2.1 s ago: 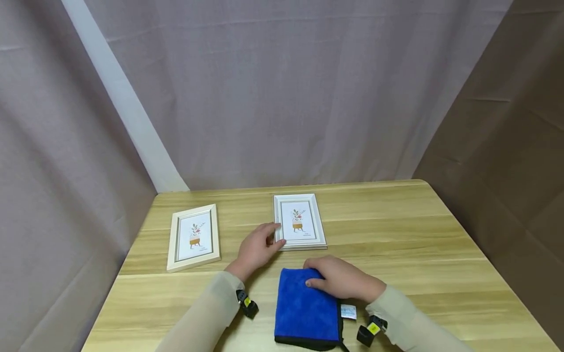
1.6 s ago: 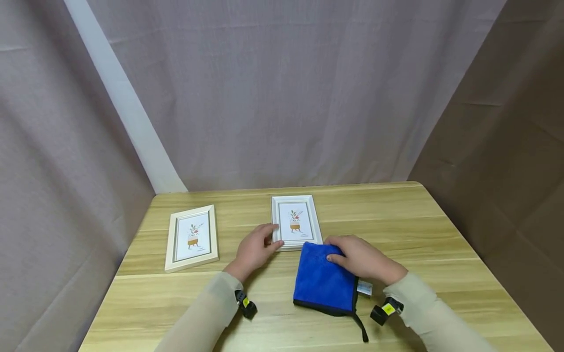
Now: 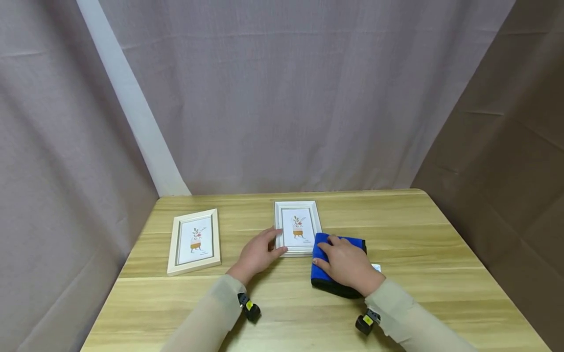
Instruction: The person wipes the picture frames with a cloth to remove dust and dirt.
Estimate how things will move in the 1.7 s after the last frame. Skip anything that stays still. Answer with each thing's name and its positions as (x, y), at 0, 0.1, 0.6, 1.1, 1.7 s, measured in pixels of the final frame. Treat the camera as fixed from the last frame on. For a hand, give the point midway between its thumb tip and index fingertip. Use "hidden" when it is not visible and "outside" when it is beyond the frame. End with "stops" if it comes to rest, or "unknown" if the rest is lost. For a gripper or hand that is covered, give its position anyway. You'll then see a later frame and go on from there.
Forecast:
blue cleaning cloth with black trim: (339, 263) (339, 263) (337, 260) (337, 258) (331, 246)
right hand: (326, 252) (326, 252) (324, 250) (324, 248) (320, 234)

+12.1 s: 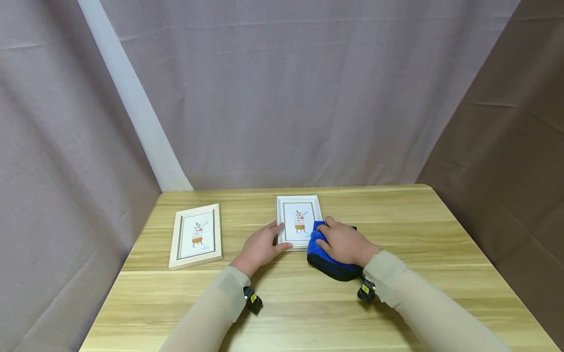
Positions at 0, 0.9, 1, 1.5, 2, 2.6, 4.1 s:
blue cleaning cloth with black trim: (335, 250) (336, 254) (336, 254) (334, 250) (332, 248) (331, 240) (326, 220)
right hand: (325, 234) (326, 243) (326, 243) (323, 242) (321, 237) (319, 228) (316, 212)

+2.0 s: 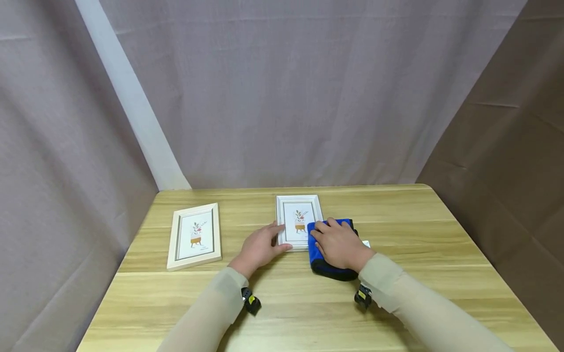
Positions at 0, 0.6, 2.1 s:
blue cleaning cloth with black trim: (333, 248) (331, 240) (326, 220)
right hand: (322, 237) (320, 228) (316, 212)

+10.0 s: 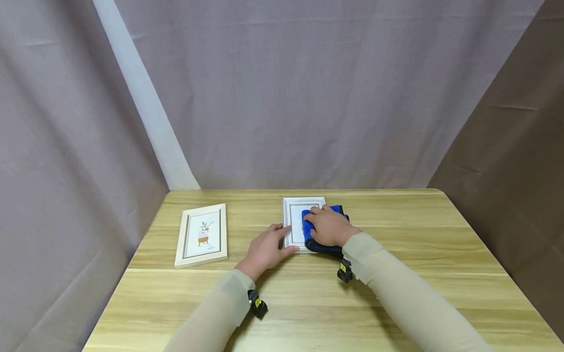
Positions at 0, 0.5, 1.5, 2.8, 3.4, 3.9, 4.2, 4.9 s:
blue cleaning cloth with black trim: (326, 231) (326, 230) (319, 230) (316, 229) (316, 232) (317, 236) (317, 236) (318, 241)
right hand: (315, 224) (315, 224) (307, 224) (303, 225) (305, 228) (305, 230) stops

